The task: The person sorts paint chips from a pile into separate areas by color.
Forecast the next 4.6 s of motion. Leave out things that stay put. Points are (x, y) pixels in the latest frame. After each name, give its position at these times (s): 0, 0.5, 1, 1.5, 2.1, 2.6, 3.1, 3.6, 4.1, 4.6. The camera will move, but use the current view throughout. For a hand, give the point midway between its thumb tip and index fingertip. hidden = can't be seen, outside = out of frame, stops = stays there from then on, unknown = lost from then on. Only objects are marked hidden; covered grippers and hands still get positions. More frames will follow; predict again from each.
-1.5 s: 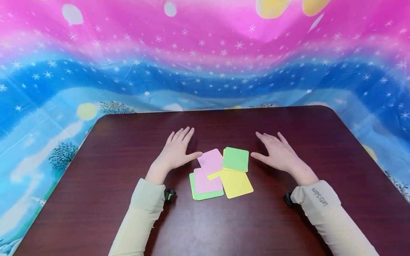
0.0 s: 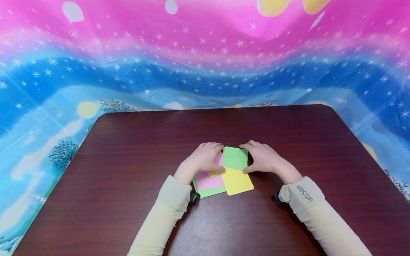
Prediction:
green paint chip: (235, 158) (230, 158) (223, 157) (213, 152) (202, 144) (196, 140) (191, 139) (188, 135) stops
left hand: (226, 158) (225, 158) (219, 157) (209, 153) (197, 146) (192, 141) (186, 140) (185, 136) stops
right hand: (243, 159) (239, 160) (232, 159) (224, 154) (213, 148) (207, 144) (201, 141) (198, 137) stops

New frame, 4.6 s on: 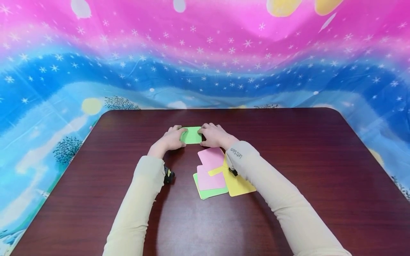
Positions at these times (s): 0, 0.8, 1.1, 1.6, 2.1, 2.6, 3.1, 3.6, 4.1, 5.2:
yellow paint chip: (226, 163) (226, 163) (226, 163) (226, 163) (226, 163) (226, 163) (236, 159) (237, 159) (238, 162) (234, 152)
left hand: (189, 136) (198, 136) (203, 139) (208, 145) (224, 153) (231, 157) (235, 161) (235, 161) (235, 164) (231, 154)
right hand: (200, 138) (207, 139) (210, 143) (218, 149) (229, 154) (238, 158) (243, 162) (245, 165) (244, 164) (239, 153)

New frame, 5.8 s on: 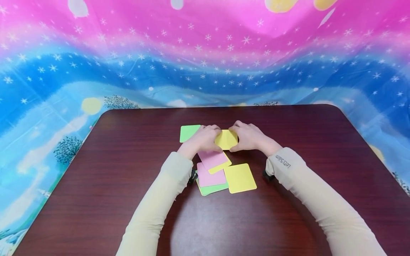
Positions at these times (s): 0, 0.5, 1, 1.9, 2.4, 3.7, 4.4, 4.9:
yellow paint chip: (226, 139) (225, 135) (225, 133) (224, 133) (222, 131) stops
right hand: (232, 140) (230, 136) (230, 135) (229, 135) (230, 137) (220, 154) (218, 158) (220, 157)

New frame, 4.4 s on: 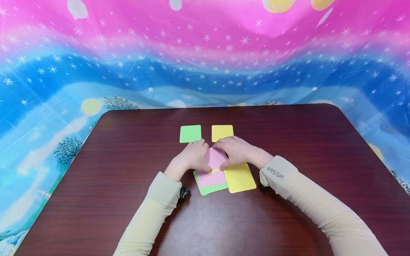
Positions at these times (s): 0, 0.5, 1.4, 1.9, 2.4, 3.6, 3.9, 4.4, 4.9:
pink paint chip: (215, 159) (217, 157) (226, 150) (236, 145) (242, 141) (247, 135) (249, 133) stops
left hand: (211, 161) (213, 161) (224, 152) (233, 147) (239, 143) (245, 137) (247, 136) stops
right hand: (218, 158) (219, 157) (229, 151) (238, 146) (245, 142) (250, 136) (252, 135) (253, 133) unknown

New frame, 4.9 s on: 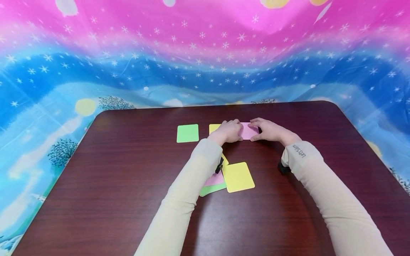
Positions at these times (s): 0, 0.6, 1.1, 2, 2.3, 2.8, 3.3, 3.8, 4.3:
yellow paint chip: (224, 160) (224, 160) (224, 160) (224, 160) (224, 160) (212, 161) (212, 159) (213, 154) (216, 146)
left hand: (246, 134) (239, 134) (232, 138) (217, 150) (214, 158) (210, 163) (210, 161) (210, 157) (213, 147)

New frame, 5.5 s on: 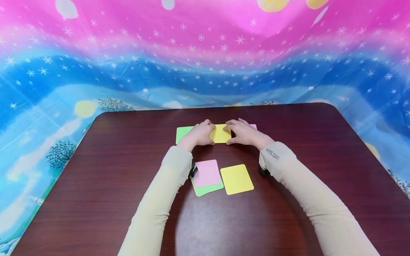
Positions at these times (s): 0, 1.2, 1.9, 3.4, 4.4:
left hand: (217, 135) (221, 139) (222, 149) (230, 183) (229, 182)
right hand: (227, 136) (230, 140) (235, 147) (246, 177) (248, 177)

